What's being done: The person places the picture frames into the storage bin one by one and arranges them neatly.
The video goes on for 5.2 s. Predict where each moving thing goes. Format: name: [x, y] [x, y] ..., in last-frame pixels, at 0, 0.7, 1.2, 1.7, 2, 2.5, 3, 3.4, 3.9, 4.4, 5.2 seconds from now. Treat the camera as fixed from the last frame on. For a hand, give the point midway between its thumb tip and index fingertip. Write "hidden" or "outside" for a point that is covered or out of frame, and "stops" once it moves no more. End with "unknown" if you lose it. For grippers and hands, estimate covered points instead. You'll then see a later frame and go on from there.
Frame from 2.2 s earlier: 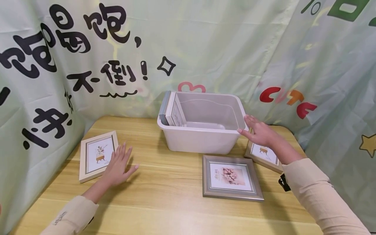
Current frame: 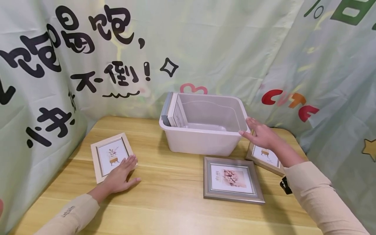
light wooden picture frame: [112, 157] [120, 156] [125, 155] [128, 155] [131, 154] stops
left hand: [140, 170] [148, 166] [155, 160] [159, 155] [161, 152] [161, 146] [137, 137] [118, 141] [111, 151] [113, 152] [110, 150]

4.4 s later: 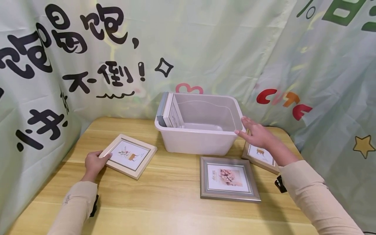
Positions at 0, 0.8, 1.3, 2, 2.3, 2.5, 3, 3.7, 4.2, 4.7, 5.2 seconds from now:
light wooden picture frame: [128, 155] [127, 154] [127, 149] [133, 143] [135, 139] [135, 138] [134, 131] [137, 120] [138, 113] [140, 102] [144, 93]
left hand: [107, 154] [105, 152] [107, 142] [114, 125] [119, 121] [120, 120] [123, 115] [127, 103] [130, 93] [133, 81] [135, 67]

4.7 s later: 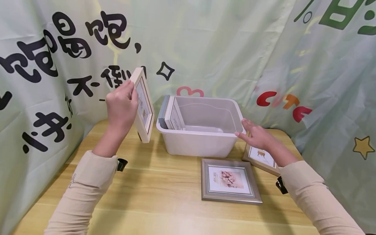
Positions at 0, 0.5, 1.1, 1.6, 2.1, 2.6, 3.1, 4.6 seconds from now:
light wooden picture frame: [142, 104] [146, 95] [154, 87] [169, 86] [176, 91] [176, 98] [180, 105] [181, 112]
left hand: [136, 84] [137, 71] [146, 60] [160, 61] [169, 72] [172, 83] [177, 92] [182, 113]

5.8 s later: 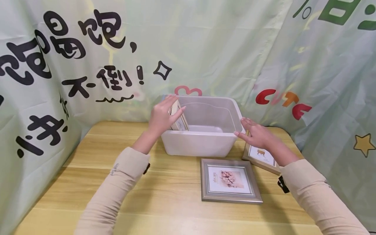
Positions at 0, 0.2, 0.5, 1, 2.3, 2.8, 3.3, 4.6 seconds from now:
left hand: [184, 102] [176, 100] [167, 108] [161, 120] [163, 125] stops

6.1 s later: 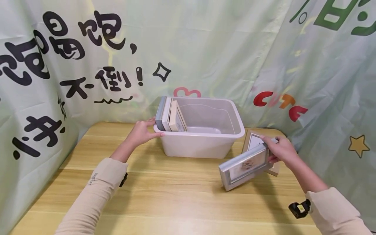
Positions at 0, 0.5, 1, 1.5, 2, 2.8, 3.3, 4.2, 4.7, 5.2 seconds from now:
silver-gray picture frame: [247, 166] [253, 168] [258, 170] [271, 161] [275, 144] [285, 119] [276, 103] [243, 95] [227, 105] [214, 111]
right hand: [270, 141] [273, 139] [277, 139] [282, 133] [293, 122] [316, 95] [307, 80] [269, 79] [246, 94] [228, 104]

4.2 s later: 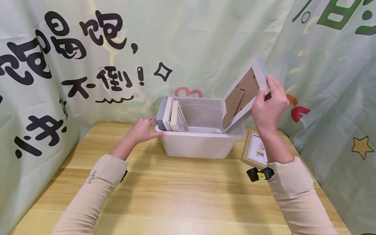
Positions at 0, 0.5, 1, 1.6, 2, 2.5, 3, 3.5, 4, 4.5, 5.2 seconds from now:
silver-gray picture frame: [244, 95] [228, 105] [215, 111] [201, 114] [197, 114] [189, 114] [183, 114] [180, 114] [180, 114] stops
right hand: [271, 79] [248, 94] [229, 104] [209, 110] [202, 111] [188, 116] [181, 121] [176, 121] [177, 121] [191, 110] [209, 117]

